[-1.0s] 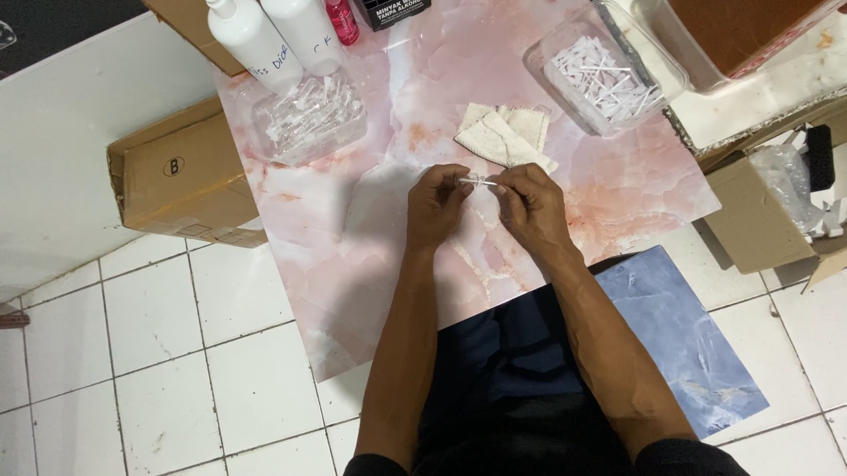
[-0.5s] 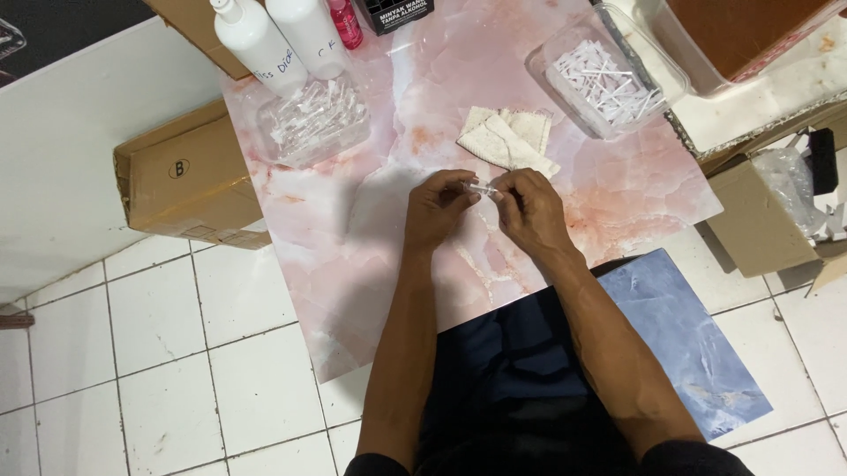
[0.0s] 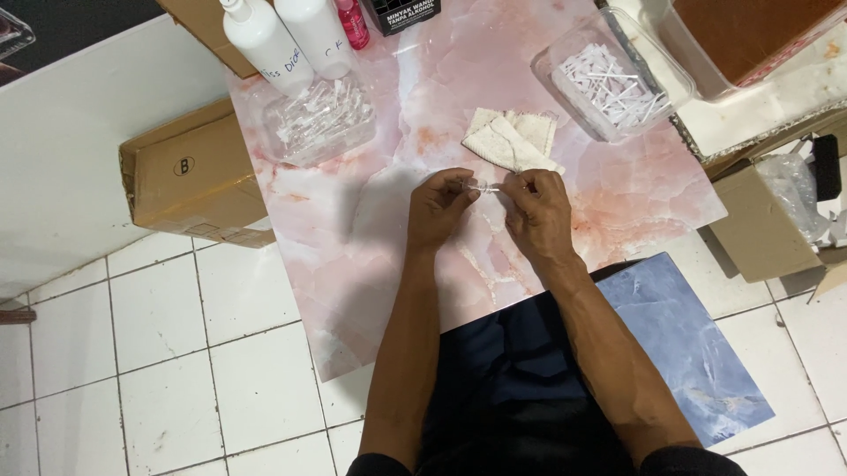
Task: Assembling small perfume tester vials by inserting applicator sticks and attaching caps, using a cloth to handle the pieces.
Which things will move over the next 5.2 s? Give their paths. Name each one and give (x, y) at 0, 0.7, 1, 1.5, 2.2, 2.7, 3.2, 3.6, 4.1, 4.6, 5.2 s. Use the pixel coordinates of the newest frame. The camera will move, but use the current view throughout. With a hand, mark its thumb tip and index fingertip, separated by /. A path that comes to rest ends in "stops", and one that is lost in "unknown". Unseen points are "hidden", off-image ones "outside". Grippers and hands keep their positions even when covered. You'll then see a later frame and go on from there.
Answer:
white applicator stick: (492, 189) (496, 187) (491, 200) (491, 190) (496, 196) (494, 195) (495, 192) (497, 190) (495, 194) (498, 193) (510, 189)
left hand: (479, 191)/(474, 173) (476, 188)/(477, 176) (477, 191)/(479, 179) (466, 185)/(472, 174) (477, 180)/(482, 192) (480, 195)/(486, 183) (486, 194)/(483, 182) (481, 187)/(475, 169) (486, 192)/(477, 177) (482, 198)/(488, 184) (478, 182)/(485, 196)
right hand: (506, 189)/(499, 188) (499, 193)/(495, 195) (494, 196)/(489, 201) (500, 194)/(495, 196) (499, 194)/(495, 197) (498, 193)/(497, 201) (502, 192)/(499, 196) (507, 190)/(501, 195) (504, 192)/(501, 196) (502, 190)/(498, 198) (506, 190)/(502, 189)

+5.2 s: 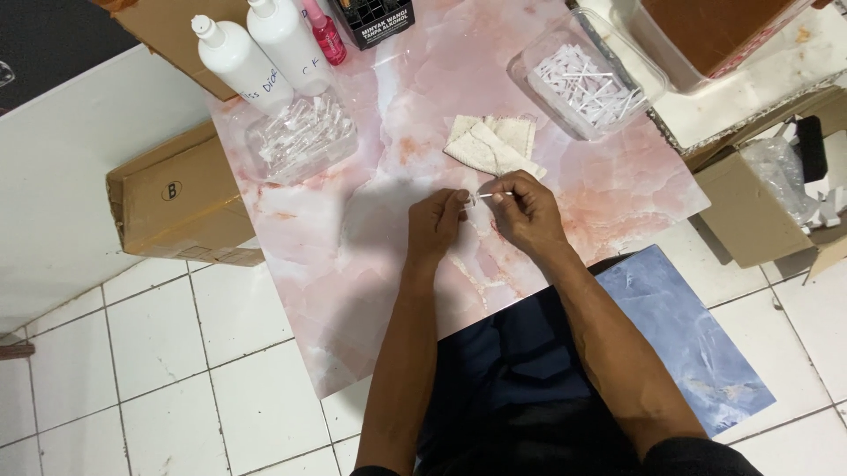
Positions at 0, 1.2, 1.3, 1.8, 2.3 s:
small clear glass vial: (468, 202) (466, 201) (467, 205) (454, 193) (458, 191)
white applicator stick: (491, 194) (481, 194) (476, 206) (488, 196) (500, 178)
left hand: (460, 189)/(468, 202) (479, 205)/(471, 191) (473, 206)/(473, 192) (463, 197)/(455, 182) (475, 199)/(454, 176)
right hand: (488, 196)/(483, 195) (489, 188)/(484, 192) (474, 200)/(472, 206) (501, 202)/(501, 201) (505, 189)/(511, 184)

